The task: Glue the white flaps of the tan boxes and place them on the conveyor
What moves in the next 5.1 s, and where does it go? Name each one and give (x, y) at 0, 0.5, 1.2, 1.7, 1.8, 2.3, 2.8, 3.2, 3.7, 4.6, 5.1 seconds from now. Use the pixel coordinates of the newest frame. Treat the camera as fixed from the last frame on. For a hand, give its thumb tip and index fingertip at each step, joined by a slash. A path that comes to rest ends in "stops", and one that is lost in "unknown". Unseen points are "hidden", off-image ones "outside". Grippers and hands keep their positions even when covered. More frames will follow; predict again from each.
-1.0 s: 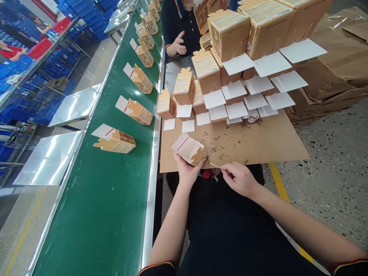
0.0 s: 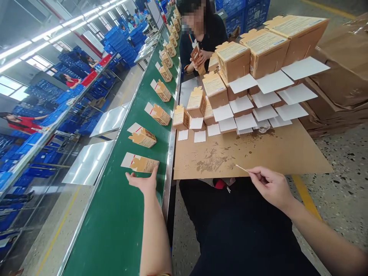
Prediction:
thin glue stick: (242, 169) (256, 156) (283, 147) (272, 129) (267, 128) (231, 163) (216, 176) (228, 185) (234, 176) (251, 157) (276, 148)
tan box with white flap: (181, 117) (181, 117) (182, 140) (185, 149) (181, 150) (195, 152) (197, 155) (202, 162) (164, 160) (143, 149) (143, 149)
tan box with white flap: hidden hidden hidden (183, 111) (183, 111) (183, 111) (183, 111) (183, 111) (183, 111) (179, 113) (184, 140)
left hand: (155, 168)/(128, 171) (178, 149)/(169, 139) (192, 163)/(194, 159) (186, 146)/(181, 145) (180, 149)/(173, 146) (202, 156)/(194, 146) (208, 164)/(196, 152) (214, 171)/(201, 159) (183, 161)/(164, 157) (192, 136)/(189, 129) (195, 169)/(194, 163)
right hand: (250, 173)/(247, 176) (262, 160)/(259, 162) (287, 153)/(287, 152) (280, 134)/(276, 135) (274, 131)/(271, 135) (240, 167)/(235, 168) (223, 180)/(222, 187) (237, 189)/(231, 193) (241, 179)/(237, 183) (259, 162)/(255, 164) (281, 153)/(278, 153)

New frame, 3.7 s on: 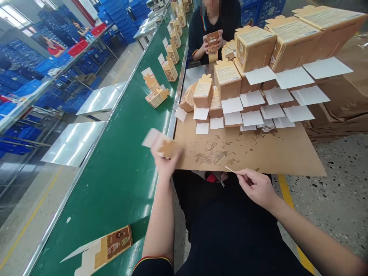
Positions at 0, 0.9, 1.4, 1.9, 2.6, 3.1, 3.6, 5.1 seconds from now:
thin glue stick: (231, 170) (252, 153) (277, 147) (269, 128) (213, 156) (218, 163) (228, 163) (287, 133)
tan box with white flap: (164, 146) (168, 71) stops
tan box with white flap: (189, 98) (183, 99) (188, 127) (190, 132) (194, 140) (200, 143) (169, 159) (141, 138)
tan box with white flap: (203, 91) (203, 91) (203, 91) (203, 91) (203, 91) (203, 91) (203, 91) (205, 138)
left hand: (181, 151)/(161, 144) (192, 127)/(190, 119) (192, 160)/(192, 154) unknown
right hand: (238, 174)/(234, 178) (259, 159)/(254, 161) (281, 153)/(278, 152) (277, 130)/(273, 134) (219, 159)/(216, 164) (225, 167)/(221, 172) (234, 166)/(232, 170) (293, 140)/(289, 142)

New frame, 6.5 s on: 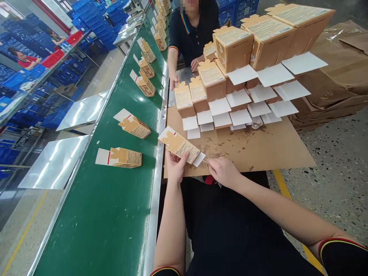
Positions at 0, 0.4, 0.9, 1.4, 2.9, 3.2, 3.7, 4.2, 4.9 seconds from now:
thin glue stick: (205, 162) (214, 163) (223, 166) (232, 159) (244, 146) (212, 165) (207, 168) (234, 167) (230, 168)
tan box with white flap: (181, 146) (190, 150) (154, 161) (115, 136) stops
tan box with white flap: (184, 100) (184, 100) (184, 100) (184, 100) hidden (175, 149) (181, 148) (194, 150) (128, 163)
left hand: (187, 152)/(176, 144) (199, 160)/(181, 154) (174, 162)/(153, 159) unknown
right hand: (209, 164)/(209, 170) (222, 167)/(219, 172) (230, 168)/(228, 173) (238, 161)/(236, 166) (253, 150)/(249, 152) (221, 167)/(217, 171) (213, 169)/(212, 174) (240, 170)/(238, 174) (235, 171)/(236, 173)

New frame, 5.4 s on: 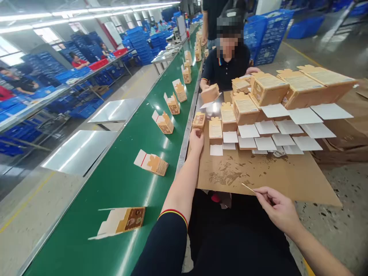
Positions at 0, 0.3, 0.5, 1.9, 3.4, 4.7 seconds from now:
thin glue stick: (248, 188) (261, 188) (270, 195) (267, 175) (237, 197) (286, 179)
tan box with white flap: (199, 121) (187, 139) (191, 151) (197, 154) (222, 165) (193, 129)
tan box with white flap: hidden hidden hidden hidden (212, 95) (200, 126)
left hand: (201, 134)/(199, 131) (187, 160)/(189, 157) (186, 177)/(192, 172) (192, 157)/(189, 154) (221, 175)/(204, 166) (196, 136)/(185, 122)
right hand: (253, 192)/(252, 195) (267, 195)/(263, 196) (277, 201)/(270, 201) (274, 177)/(270, 182) (246, 203)/(241, 207) (292, 184)/(286, 186)

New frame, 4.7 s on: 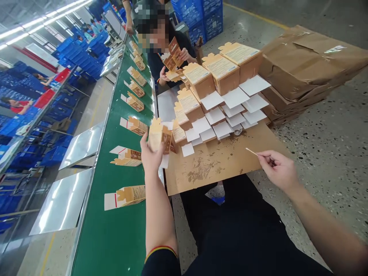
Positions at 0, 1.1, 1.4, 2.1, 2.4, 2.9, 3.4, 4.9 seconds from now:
thin glue stick: (252, 152) (227, 160) (211, 168) (227, 176) (224, 178) (233, 165) (246, 159) (212, 174)
tan box with white flap: (158, 138) (173, 170) (181, 165) (192, 164) (154, 183) (126, 200) stops
tan box with white flap: (162, 138) (162, 138) (162, 138) (162, 138) (162, 138) (162, 138) (163, 144) (180, 168)
left hand: (166, 144)/(150, 134) (180, 173)/(174, 163) (188, 164)/(178, 160) (205, 166)/(189, 167) (171, 178)/(151, 185) (134, 204)/(114, 223) (168, 158)/(165, 158) (185, 166)/(174, 165)
right hand: (256, 155)/(255, 158) (234, 164)/(230, 166) (215, 170)/(211, 172) (234, 178)/(232, 183) (230, 180)/(228, 185) (238, 168)/(237, 172) (252, 162)/(250, 165) (217, 176)/(216, 182)

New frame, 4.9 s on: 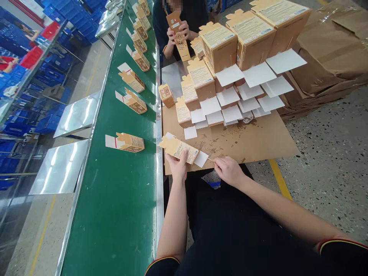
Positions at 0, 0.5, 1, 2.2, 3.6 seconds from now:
thin glue stick: (210, 160) (216, 163) (221, 167) (259, 149) (202, 164)
tan box with white flap: (180, 150) (188, 153) (190, 154) (132, 156) (132, 156)
tan box with white flap: (166, 95) (166, 95) (166, 95) (166, 117) (184, 150)
left hand: (185, 149)/(173, 147) (201, 157)/(181, 153) (198, 158)/(181, 156) (168, 117)/(166, 119) (190, 154)/(176, 148)
right hand: (215, 162)/(213, 168) (223, 167)/(219, 171) (229, 170)/(224, 173) (265, 153)/(259, 156) (208, 166)/(208, 172)

